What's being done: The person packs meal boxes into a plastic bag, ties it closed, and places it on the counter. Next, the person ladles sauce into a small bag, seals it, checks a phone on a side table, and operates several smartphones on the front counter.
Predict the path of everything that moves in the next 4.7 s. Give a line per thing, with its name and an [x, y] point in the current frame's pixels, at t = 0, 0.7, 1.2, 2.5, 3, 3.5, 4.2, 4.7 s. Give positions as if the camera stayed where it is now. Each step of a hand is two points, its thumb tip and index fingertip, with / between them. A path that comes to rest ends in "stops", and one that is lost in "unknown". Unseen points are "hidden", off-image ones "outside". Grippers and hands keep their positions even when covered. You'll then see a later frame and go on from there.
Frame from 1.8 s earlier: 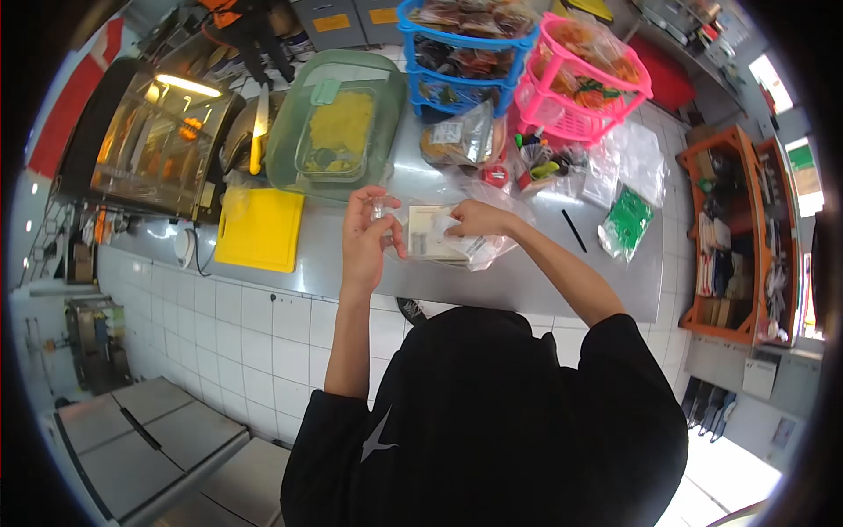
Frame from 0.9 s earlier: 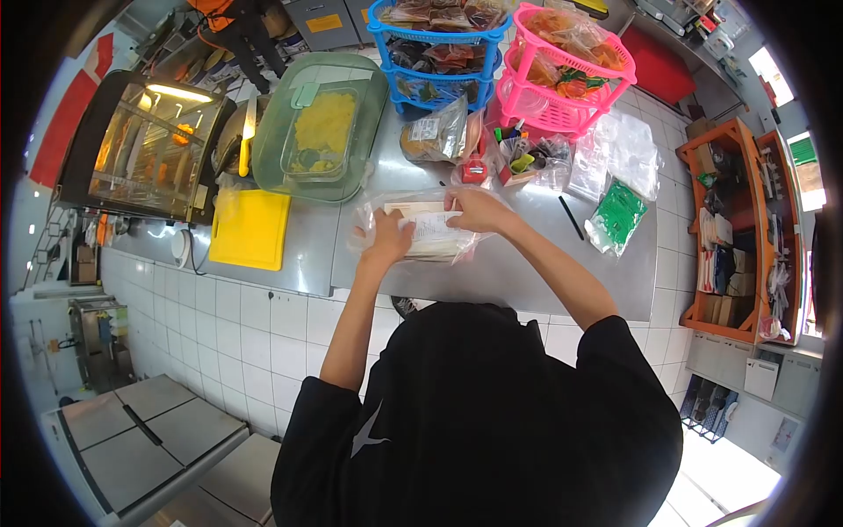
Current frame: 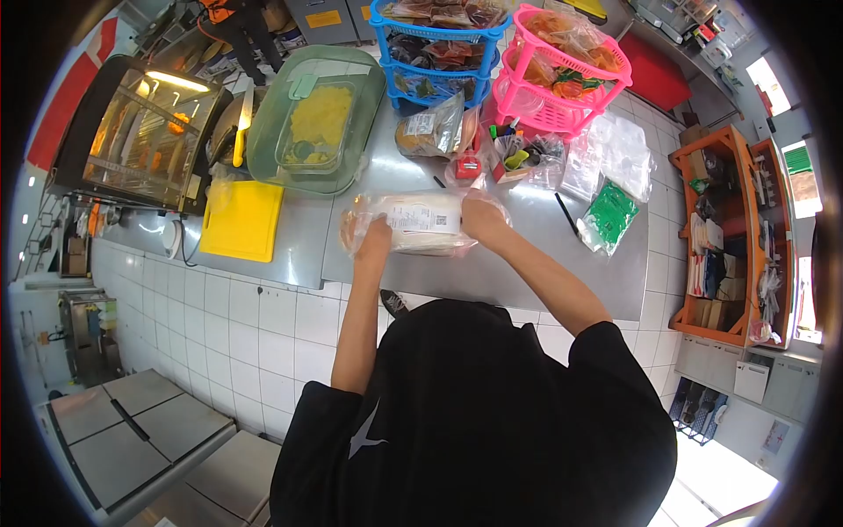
clear plastic bag with meal boxes: [425, 223] [423, 222] [476, 232] [496, 250] [524, 189] [421, 155] [414, 263] [414, 265]
left hand: [386, 213]/[381, 226] [370, 207]/[358, 202] [471, 221]/[461, 210] [494, 207]/[491, 230] [597, 179]/[499, 209] [354, 72]/[323, 127] [426, 285]/[427, 280] [415, 273]/[413, 259]
right hand: [465, 213]/[469, 209] [504, 191]/[509, 174] [480, 226]/[479, 203] [517, 224]/[504, 229] [524, 161]/[469, 166] [579, 125]/[605, 107] [513, 130]/[513, 126] [522, 125]/[524, 120]

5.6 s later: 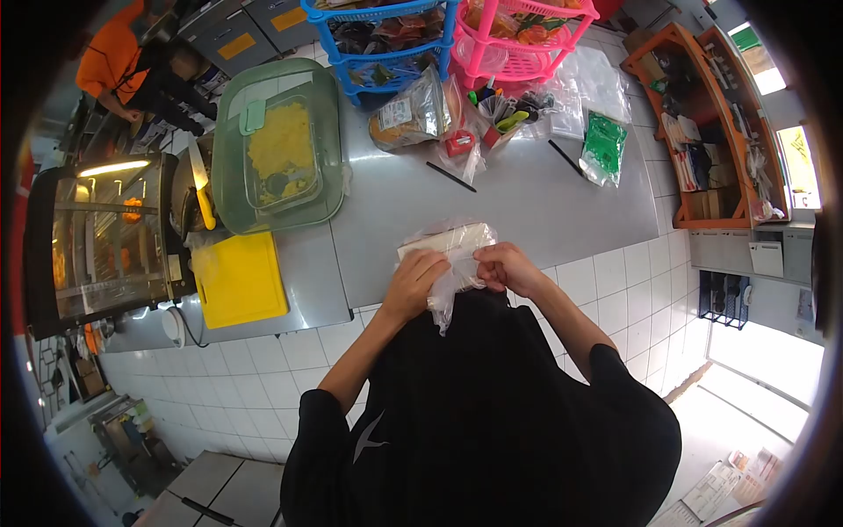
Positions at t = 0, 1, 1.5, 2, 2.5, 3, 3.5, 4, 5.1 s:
clear plastic bag with meal boxes: [449, 261] [449, 250] [447, 251] [446, 251] [446, 251] [447, 249] [464, 252] [527, 267] [749, 229]
left hand: [442, 276]/[448, 262] [448, 263]/[440, 259] [444, 265]/[442, 257] [435, 263]/[436, 257] [436, 262]/[437, 256] [440, 263]/[443, 256] [440, 284]/[435, 271] [532, 292]/[522, 285] [731, 237]/[725, 232]
right hand: [479, 254]/[479, 264] [462, 262]/[461, 258] [457, 264]/[449, 261] [452, 263]/[454, 263] [455, 265]/[457, 262] [453, 263]/[455, 259] [446, 268]/[457, 233] [556, 269]/[545, 284] [756, 234]/[755, 231]

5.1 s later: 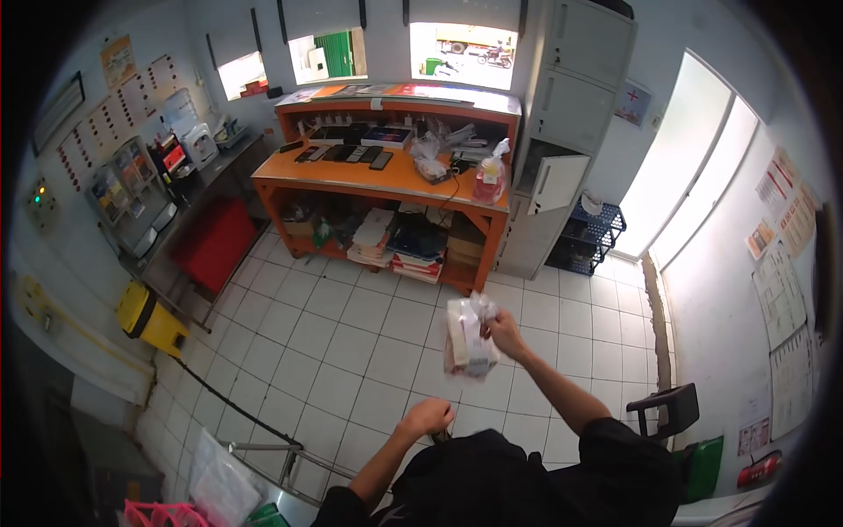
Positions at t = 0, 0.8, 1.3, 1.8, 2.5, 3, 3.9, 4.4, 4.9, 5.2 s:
clear plastic bag with meal boxes: [470, 336] [409, 151] [408, 153] [408, 153] [408, 153] hidden hidden hidden hidden hidden
left hand: [454, 413]/[442, 416] [331, 180]/[327, 182] [318, 137]/[316, 133] [318, 134]/[313, 132] [370, 316]/[370, 314] [480, 391]/[478, 385] outside unknown
right hand: [486, 320]/[480, 323] [415, 143]/[412, 144] [399, 160]/[407, 156] [372, 237]/[380, 237] [368, 401]/[373, 405] outside unknown

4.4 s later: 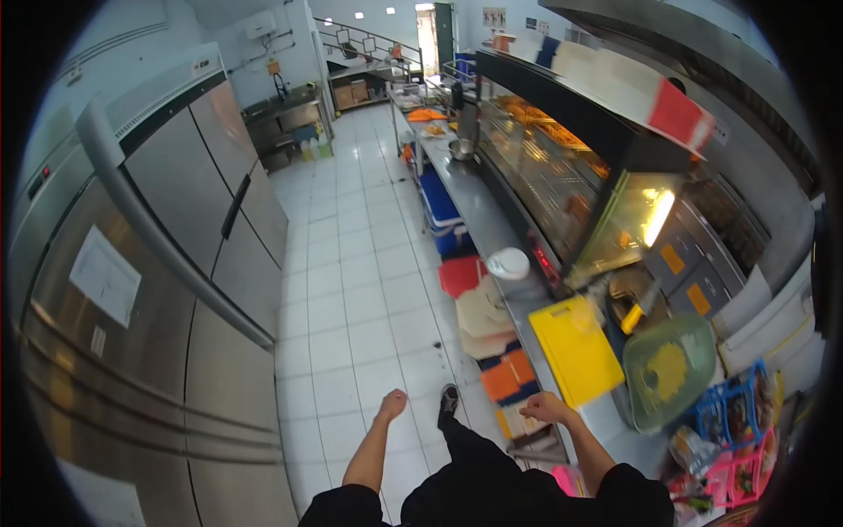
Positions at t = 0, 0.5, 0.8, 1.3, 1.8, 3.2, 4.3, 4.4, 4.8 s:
left hand: [404, 395]/[404, 395] [319, 334]/[320, 338] [319, 264]/[318, 270] [369, 104]/[371, 105] [351, 97]/[351, 101] [401, 81]/[403, 80] [395, 75]/[394, 76] stops
right hand: [520, 413]/[531, 414] [472, 233]/[478, 236] [428, 213]/[430, 213] [371, 134]/[374, 135] [355, 98]/[356, 98] [397, 80]/[398, 81] [393, 77]/[393, 78] stops

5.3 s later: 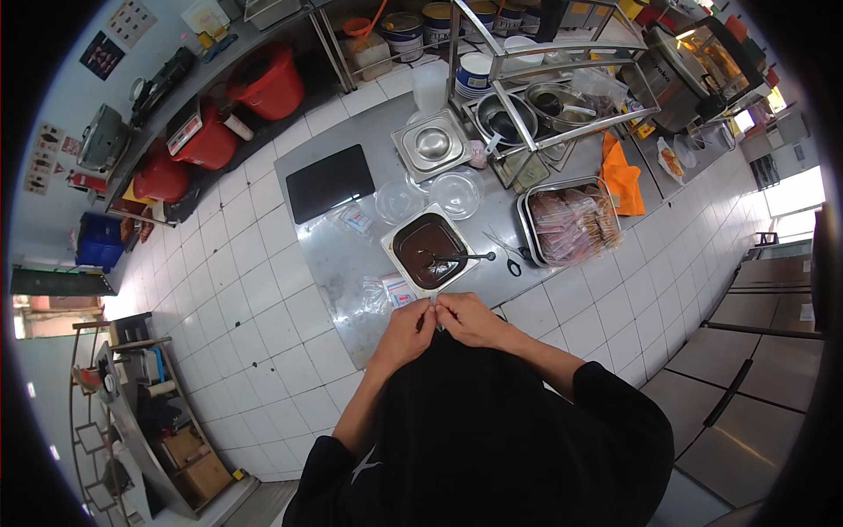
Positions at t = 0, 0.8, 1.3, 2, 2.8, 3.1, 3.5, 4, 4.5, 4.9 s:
black ladle: [460, 257] [460, 257] [460, 257] [460, 257] [444, 250] [443, 243] [468, 231] [477, 217] [470, 223] [458, 224]
small clear zip bag: [433, 307] [421, 307] [425, 318] [429, 325] [375, 297] [377, 292] [388, 267] [405, 251] [419, 248] [409, 247]
left hand: [433, 311]/[430, 316] [432, 309]/[424, 287] [430, 321]/[434, 299] [438, 328]/[441, 308] [390, 294]/[380, 283] [393, 288]/[384, 278] [402, 264]/[395, 248] [414, 254]/[407, 232] [436, 249]/[427, 229] [432, 241]/[423, 221]
right hand: [437, 312]/[443, 313] [431, 308]/[433, 298] [414, 349]/[429, 334] [422, 353]/[438, 338] [459, 235]/[450, 239] [489, 231]/[478, 233] [530, 219]/[519, 222] [563, 212]/[549, 215] [561, 217]/[547, 222] [571, 233]/[547, 238]

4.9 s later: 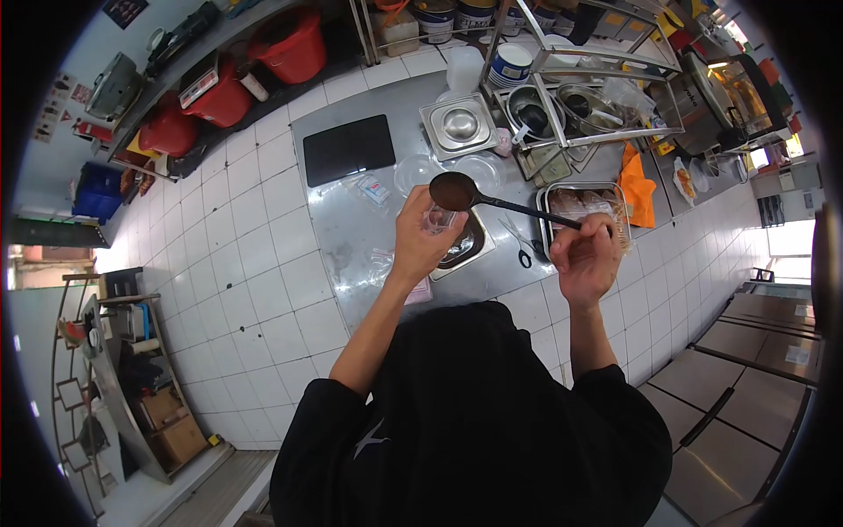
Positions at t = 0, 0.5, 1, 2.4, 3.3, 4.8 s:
black ladle: [499, 203] [485, 215] [467, 228] [464, 242] hidden [503, 231]
small clear zip bag: [439, 220] [427, 215] [414, 214] [428, 279] [445, 255] [454, 264]
left hand: [465, 217]/[458, 196] [458, 212]/[450, 193] [449, 206]/[435, 183] [424, 297]/[444, 208] [424, 256]/[424, 248] [452, 263]/[451, 257]
right hand: [609, 229]/[585, 230] [593, 266]/[568, 261] [544, 285]/[537, 283] [483, 253]/[476, 224] [467, 252]/[470, 251] [461, 263]/[462, 259]

